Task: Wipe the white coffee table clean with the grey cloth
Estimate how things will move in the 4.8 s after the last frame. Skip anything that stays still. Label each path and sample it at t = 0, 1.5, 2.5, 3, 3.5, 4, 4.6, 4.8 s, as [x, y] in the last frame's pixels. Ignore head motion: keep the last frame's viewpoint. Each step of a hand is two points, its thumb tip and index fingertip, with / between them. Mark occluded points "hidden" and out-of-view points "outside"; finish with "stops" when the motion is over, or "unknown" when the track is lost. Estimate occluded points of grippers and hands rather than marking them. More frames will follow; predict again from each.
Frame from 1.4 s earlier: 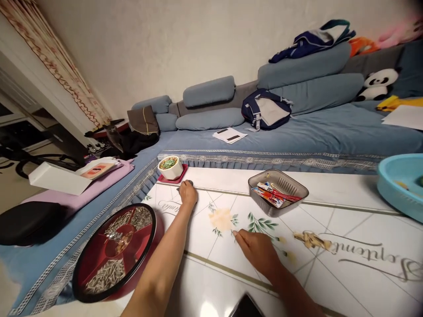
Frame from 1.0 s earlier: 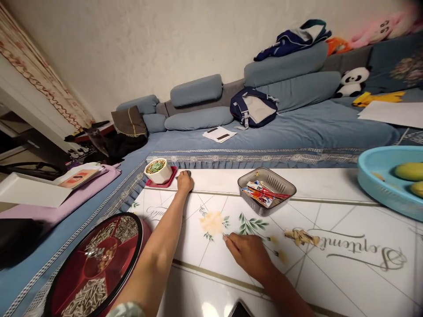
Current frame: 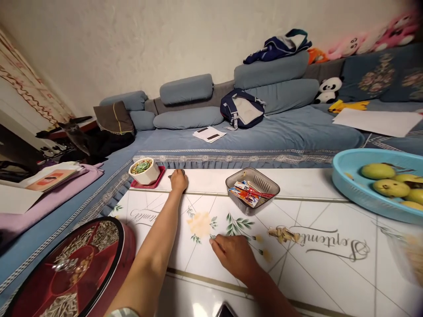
small grey cloth: [172, 175] [197, 170] [147, 256] [169, 243] [160, 198] [169, 212] stops
white succulent pot on red saucer: [145, 173] [145, 173] [145, 173] [145, 173] [145, 173] [149, 172] [135, 186] [127, 194]
left hand: [186, 174]/[186, 169] [206, 176]/[208, 168] [169, 273]/[172, 242] [75, 289]/[98, 276] unknown
right hand: [213, 238]/[220, 251] [213, 239]/[223, 253] [210, 259]/[211, 248] [167, 248]/[177, 228] [160, 203]/[164, 192] [170, 219]/[173, 206] [170, 218]/[173, 206] [171, 221]/[172, 210]

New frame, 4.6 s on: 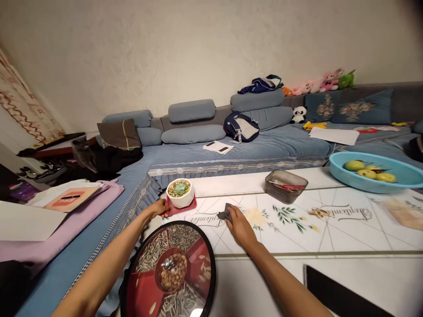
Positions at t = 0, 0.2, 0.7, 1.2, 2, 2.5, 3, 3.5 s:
small grey cloth: [225, 213] [224, 215] [212, 190] [174, 186] [182, 186] [175, 182] [225, 177] [196, 180]
white succulent pot on red saucer: [180, 195] [177, 202] [178, 205] [179, 205] [180, 206] [180, 205] [179, 205] [176, 205]
left hand: [173, 208]/[169, 208] [167, 216]/[165, 213] [164, 217]/[162, 217] stops
right hand: [227, 218]/[226, 208] [228, 221]/[226, 211] [213, 191]/[212, 187] [177, 189]/[175, 187] [185, 188]/[183, 187] [177, 185]/[175, 182] [224, 178]/[222, 176] [199, 182]/[197, 179]

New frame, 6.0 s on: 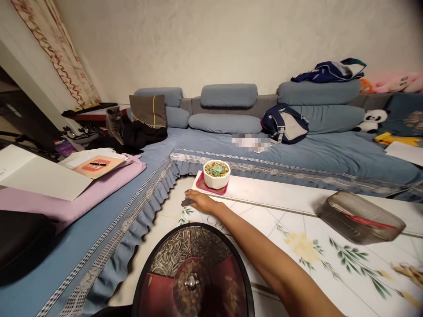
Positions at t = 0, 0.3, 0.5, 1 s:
small grey cloth: [187, 202] [232, 215] [225, 202] [228, 196]
right hand: [191, 206]/[185, 201] [234, 215]/[226, 208] [232, 210]/[225, 202] [231, 202]/[226, 194]

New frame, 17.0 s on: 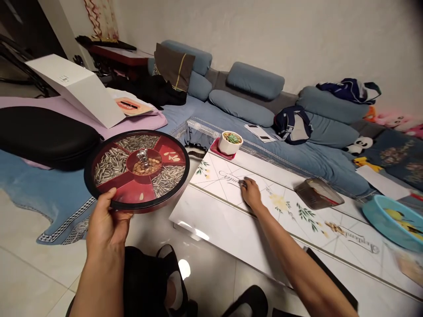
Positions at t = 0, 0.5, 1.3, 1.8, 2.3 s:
small grey cloth: [243, 183] [225, 181] [188, 191] [229, 237] [162, 213]
round red snack tray: [139, 168] [138, 169] [149, 167] [162, 168] [157, 160]
left hand: [118, 188]/[117, 180] [125, 189]/[121, 175] [135, 184]/[130, 176] [141, 185]/[138, 179] [135, 182]/[131, 178]
right hand: [240, 185]/[237, 181] [227, 186]/[222, 180] [188, 193]/[182, 188] [233, 244]/[223, 233] [166, 227]/[162, 227]

